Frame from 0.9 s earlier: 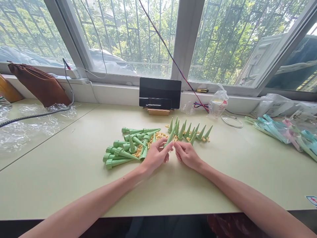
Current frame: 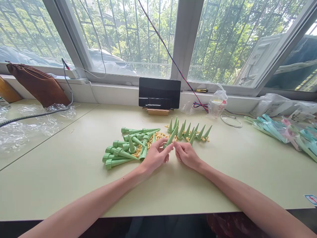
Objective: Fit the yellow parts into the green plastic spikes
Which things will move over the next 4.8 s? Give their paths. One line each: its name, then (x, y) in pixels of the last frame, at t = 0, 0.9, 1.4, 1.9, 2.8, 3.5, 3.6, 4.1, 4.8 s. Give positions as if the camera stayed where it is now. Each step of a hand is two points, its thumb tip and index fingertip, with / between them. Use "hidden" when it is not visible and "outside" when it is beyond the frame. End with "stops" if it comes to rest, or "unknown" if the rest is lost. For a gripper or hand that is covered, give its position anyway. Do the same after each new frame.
green plastic spike: (171, 138) (171, 140) (171, 141) (168, 140) (170, 143) (180, 143) (186, 138) (183, 139) (181, 142)
left hand: (174, 145)/(173, 145) (176, 148)/(175, 147) (176, 148)/(174, 148) (168, 137)/(169, 147) (167, 139)/(169, 144) (175, 149)/(175, 145) (174, 148)/(175, 145) (175, 153)/(177, 155) (176, 156)/(178, 159)
right hand: (174, 142)/(179, 157) (176, 141)/(182, 158) (176, 141)/(182, 157) (176, 142)/(175, 145) (173, 150)/(173, 149) (189, 134)/(185, 141) (198, 130)/(192, 137) (187, 131)/(188, 139) (184, 134)/(183, 137)

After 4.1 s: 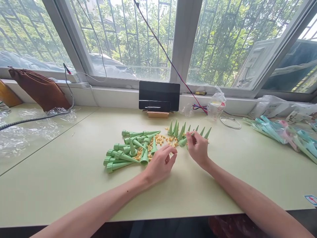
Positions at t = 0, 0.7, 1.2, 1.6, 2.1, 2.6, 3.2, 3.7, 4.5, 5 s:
green plastic spike: (154, 146) (154, 146) (154, 146) (154, 146) (154, 146) hidden hidden hidden hidden (171, 162)
left hand: (176, 155)/(178, 158) (177, 158)/(179, 161) (176, 159)/(179, 163) (176, 159)/(179, 163) (172, 154)/(175, 157) (168, 151)/(171, 150) (161, 153)/(168, 153) (158, 154)/(167, 153) (174, 162)/(182, 164) (176, 163)/(182, 166)
right hand: (188, 133)/(188, 141) (185, 136)/(184, 139) (187, 135)/(185, 138) (188, 135)/(185, 138) (186, 136)/(183, 135) (185, 138)/(182, 136) (182, 140)/(179, 140) (179, 142)/(177, 142) (175, 143)/(173, 145) (176, 144)/(174, 145)

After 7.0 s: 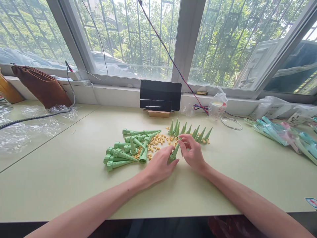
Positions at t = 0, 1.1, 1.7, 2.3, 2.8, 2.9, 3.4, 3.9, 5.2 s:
green plastic spike: (174, 153) (166, 138) (168, 140) stops
left hand: (176, 160)/(174, 158) (173, 146)/(169, 143) (174, 148)/(171, 145) (174, 150)/(172, 145) (176, 152)/(173, 148) (177, 152)/(174, 148) (176, 151)/(173, 147) (176, 149)/(174, 148) (176, 148)/(173, 148)
right hand: (179, 141)/(179, 139) (162, 172)/(154, 165) (161, 174)/(155, 172) (167, 161)/(157, 162) (171, 153)/(168, 159) (172, 153)/(169, 160) (172, 151)/(169, 156) (174, 150)/(172, 155) (176, 146)/(171, 147)

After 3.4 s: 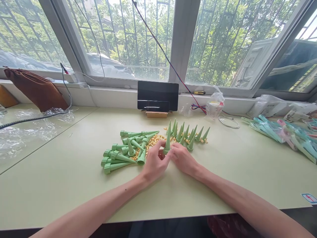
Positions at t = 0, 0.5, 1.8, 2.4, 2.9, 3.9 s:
green plastic spike: (168, 143) (168, 144) (167, 142) (165, 141) (165, 140) (156, 131)
left hand: (174, 151)/(171, 148) (174, 150)/(172, 149) (174, 149)/(171, 149) (172, 147)/(168, 144) (172, 147)/(170, 144) (163, 137)/(160, 137)
right hand: (170, 152)/(167, 157) (172, 151)/(170, 156) (174, 147)/(169, 147) (172, 146)/(167, 145) (173, 145)/(171, 144) (170, 151)/(167, 149)

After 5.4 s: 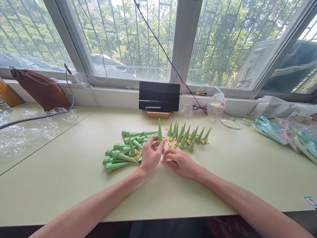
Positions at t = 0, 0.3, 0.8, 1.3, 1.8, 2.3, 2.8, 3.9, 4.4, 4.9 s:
green plastic spike: (160, 134) (159, 134) (159, 134) (163, 136) (169, 143) (170, 143) (170, 144) (170, 145) (171, 146) (172, 149)
small yellow plastic valve: hidden (166, 159) (169, 157) (171, 146) (173, 146) (174, 146) stops
left hand: (167, 140)/(164, 140) (167, 139)/(163, 140) (167, 140)/(163, 140) (170, 142)/(167, 143) (176, 151)/(174, 150) (177, 150)/(176, 149) (176, 149)/(177, 147) (177, 152)/(171, 152) (178, 154)/(174, 155) (178, 154)/(176, 154)
right hand: (167, 161)/(164, 165) (168, 162)/(163, 161) (170, 158)/(168, 160) (175, 144)/(175, 145) (175, 143)/(177, 143) (174, 144)/(175, 145) (175, 143)/(177, 144) (176, 144)/(177, 145) stops

